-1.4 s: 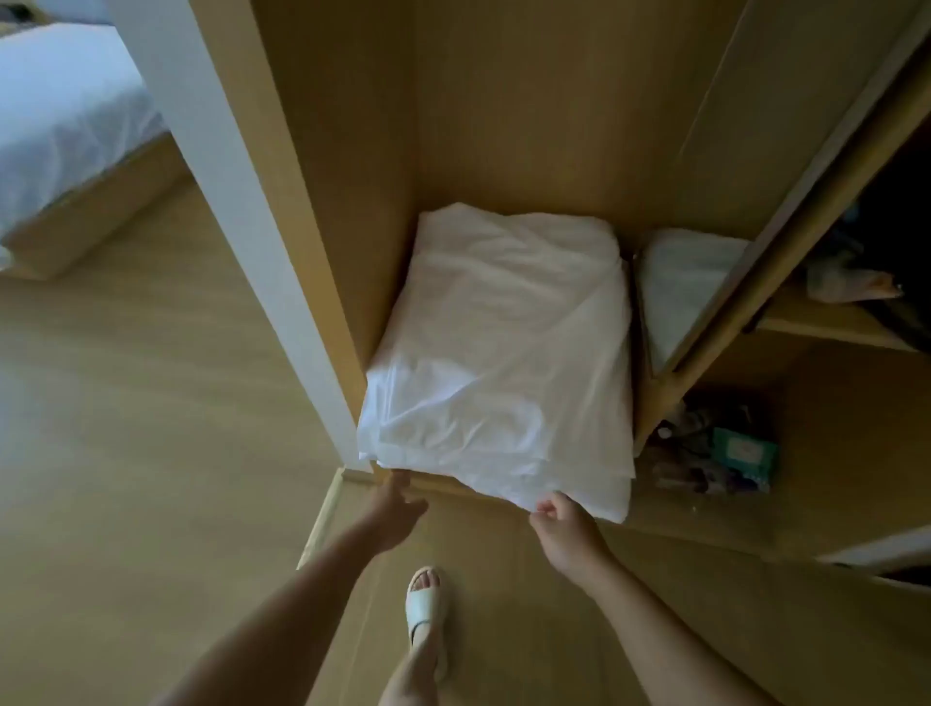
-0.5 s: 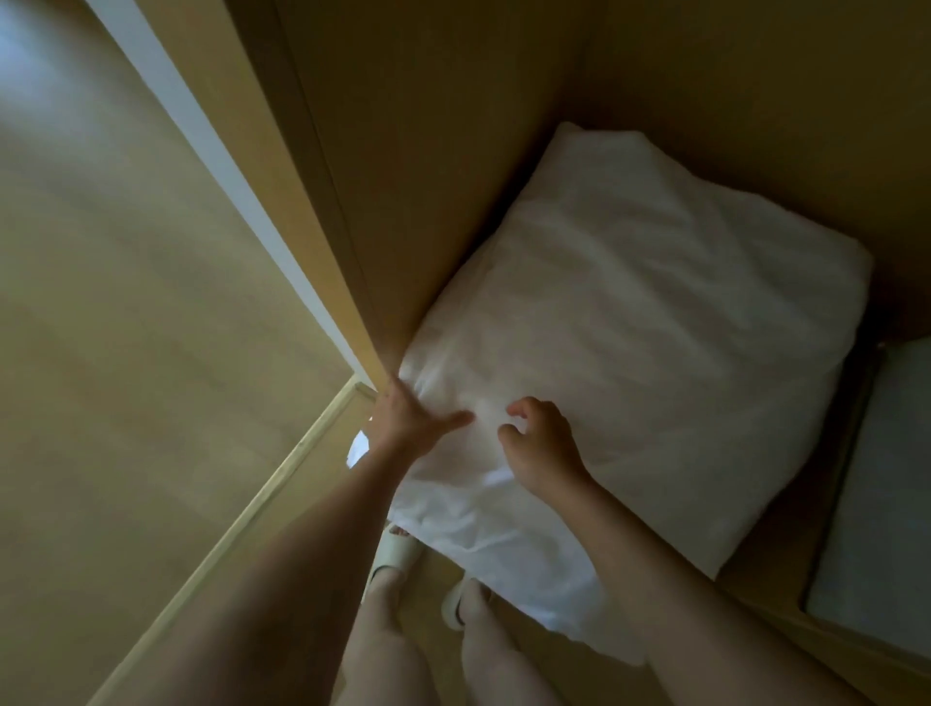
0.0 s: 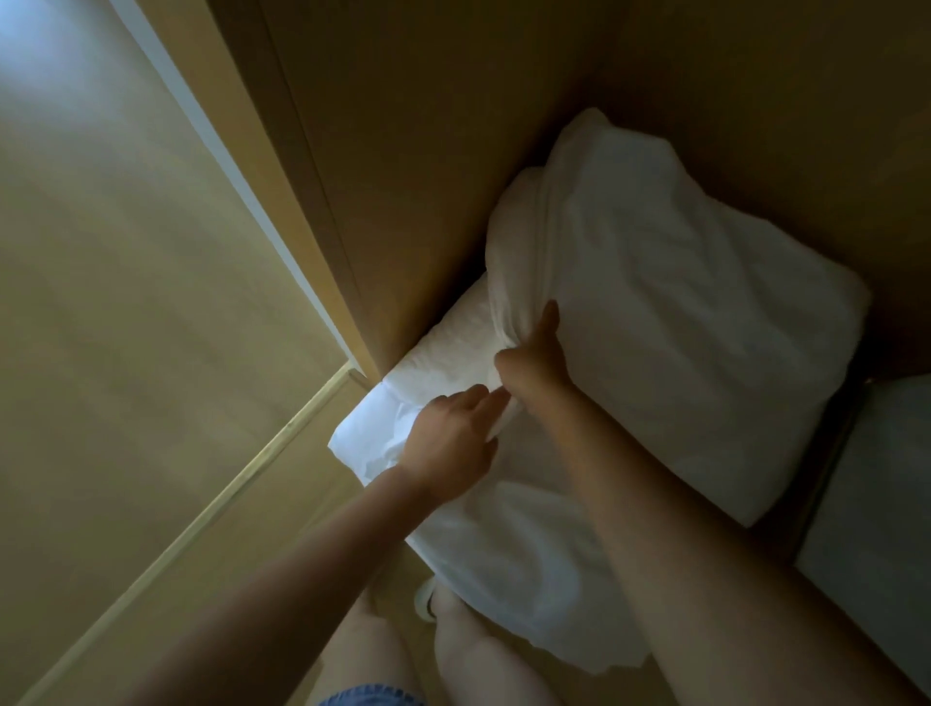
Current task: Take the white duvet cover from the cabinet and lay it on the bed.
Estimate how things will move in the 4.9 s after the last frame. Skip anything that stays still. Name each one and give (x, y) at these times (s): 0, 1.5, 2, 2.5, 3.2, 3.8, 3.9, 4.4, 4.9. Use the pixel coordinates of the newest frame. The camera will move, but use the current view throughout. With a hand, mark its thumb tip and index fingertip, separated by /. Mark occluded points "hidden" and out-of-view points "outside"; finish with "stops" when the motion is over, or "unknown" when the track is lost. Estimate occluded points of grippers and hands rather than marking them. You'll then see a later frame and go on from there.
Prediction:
white duvet cover: (640, 371) (653, 402) (653, 400) (660, 395) (462, 609) (64, 633) outside outside outside
left hand: (488, 437)/(507, 399) (529, 345)/(529, 334) (568, 359)/(531, 344) (557, 401)/(561, 326) outside outside outside outside outside
right hand: (497, 351)/(555, 300) (564, 331)/(592, 327) (558, 316)/(576, 340) (556, 323)/(586, 340) outside outside outside outside outside

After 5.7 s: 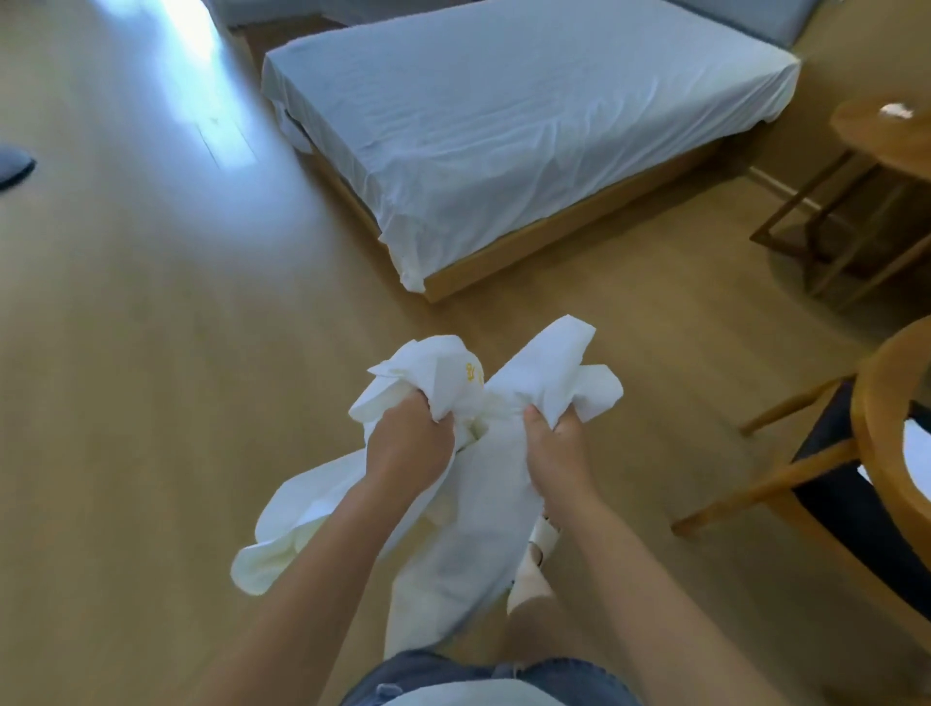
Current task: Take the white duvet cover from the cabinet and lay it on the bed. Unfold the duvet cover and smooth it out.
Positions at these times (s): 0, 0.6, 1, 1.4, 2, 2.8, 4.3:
white duvet cover: (473, 473) (560, 275) (590, 175) (623, 97) (642, 55) (606, 52) (630, 89)
left hand: (435, 404)/(442, 416) (566, 176)/(552, 183) (607, 56)/(608, 51) outside outside (643, 29)/(627, 20) (678, 64)/(663, 69)
right hand: (529, 399)/(526, 389) (610, 142)/(610, 144) (643, 44)/(639, 41) outside outside (664, 4)/(664, 12) (714, 52)/(716, 57)

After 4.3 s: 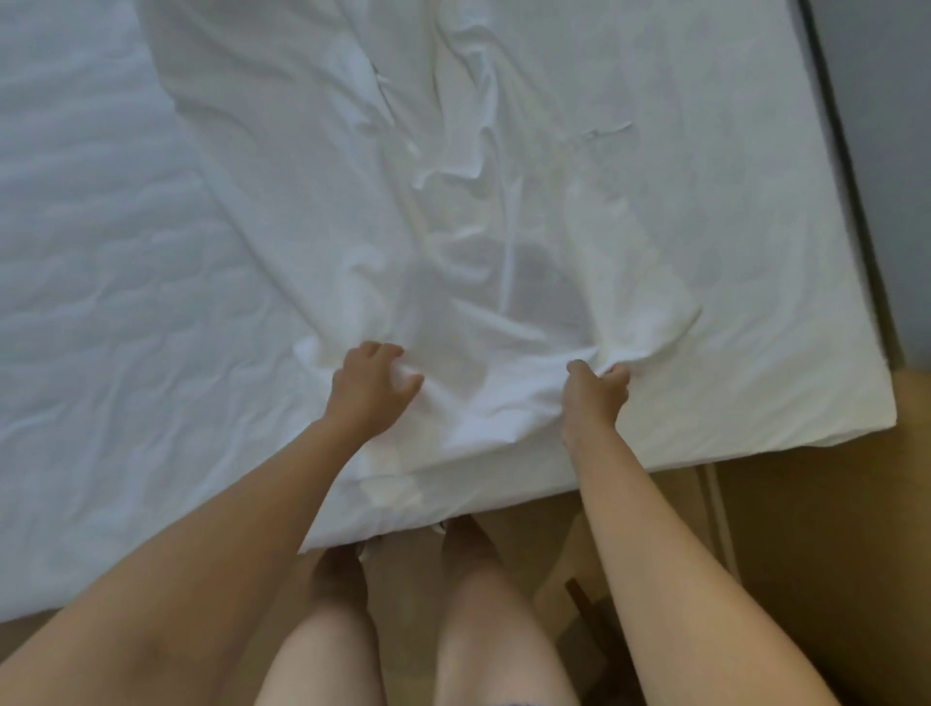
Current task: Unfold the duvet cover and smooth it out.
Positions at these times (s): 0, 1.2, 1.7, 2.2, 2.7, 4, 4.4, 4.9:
white duvet cover: (444, 233) (391, 248) (391, 248) (392, 231) (390, 234) (193, 287) outside outside
left hand: (419, 372)/(396, 346) (352, 387)/(344, 361) (520, 356)/(512, 335) (506, 288)/(505, 290) (445, 318)/(456, 305) outside outside outside
right hand: (573, 367)/(595, 362) (426, 345)/(445, 323) (603, 324)/(644, 308) (489, 342)/(487, 348) (515, 318)/(559, 273) outside/(20, 96) outside outside

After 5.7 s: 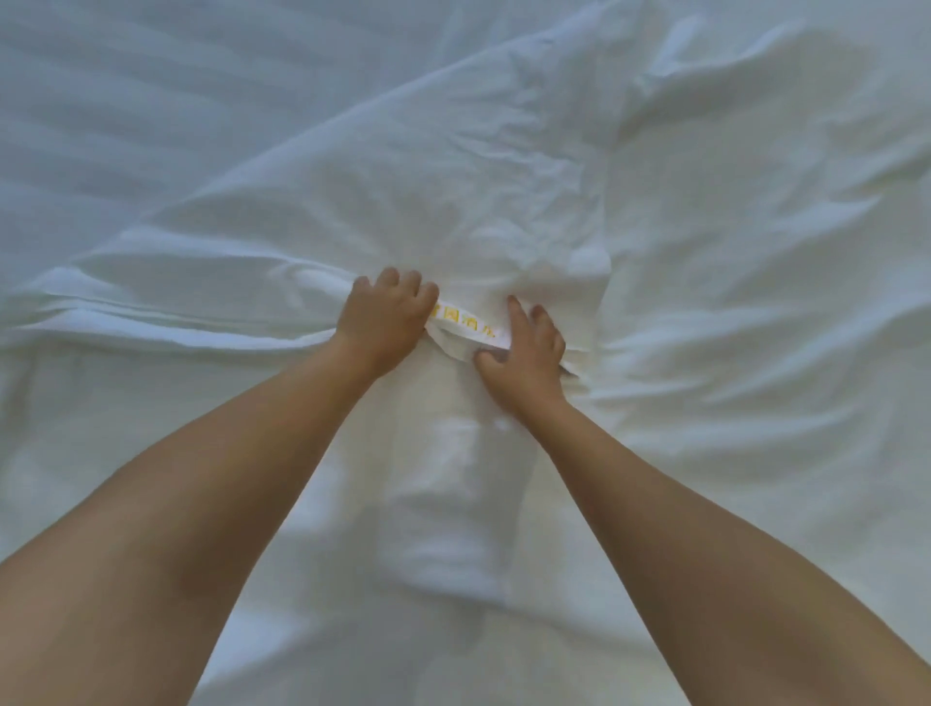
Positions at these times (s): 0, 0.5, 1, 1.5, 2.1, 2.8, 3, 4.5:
white duvet cover: (524, 364) (367, 263) (430, 252) (408, 196) (378, 91) (352, 79) (351, 79) (453, 259)
left hand: (402, 317)/(411, 296) outside (270, 200)/(253, 107) (270, 112)/(291, 54) outside outside outside (392, 319)/(399, 230)
right hand: (479, 348)/(513, 292) (321, 141)/(345, 39) (332, 261)/(352, 210) (273, 195)/(314, 132) (312, 186)/(330, 131) (312, 183)/(332, 128) (313, 184)/(332, 129) (441, 228)/(433, 223)

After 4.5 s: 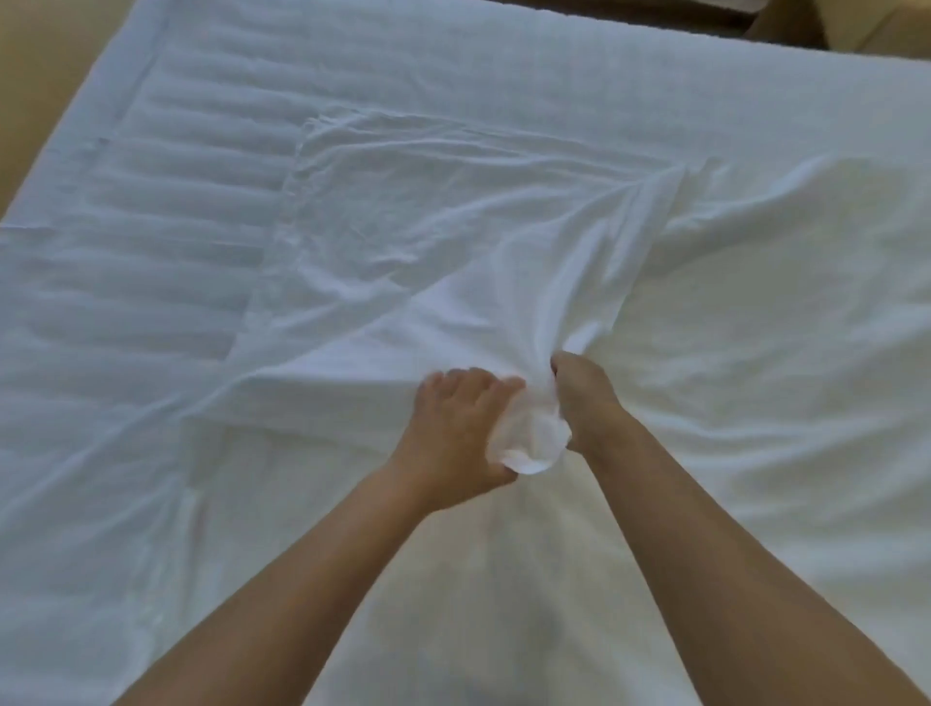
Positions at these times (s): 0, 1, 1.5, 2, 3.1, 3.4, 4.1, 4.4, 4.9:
white duvet cover: (553, 400) outside outside outside outside outside outside outside outside
left hand: (513, 466)/(514, 388) outside outside outside outside outside outside outside outside
right hand: (545, 380)/(541, 379) outside outside outside outside outside outside outside outside

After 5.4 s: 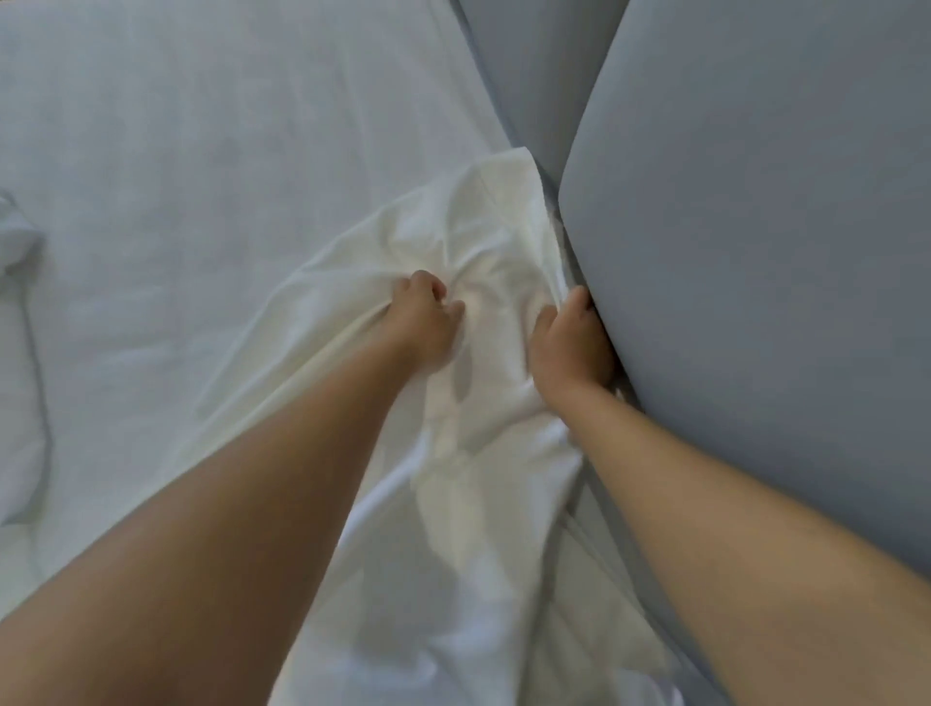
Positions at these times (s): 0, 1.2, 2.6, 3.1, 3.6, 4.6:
white duvet cover: (407, 451) outside outside outside outside outside
left hand: (454, 300)/(441, 300) outside outside outside outside outside
right hand: (556, 310)/(577, 307) outside outside outside outside outside

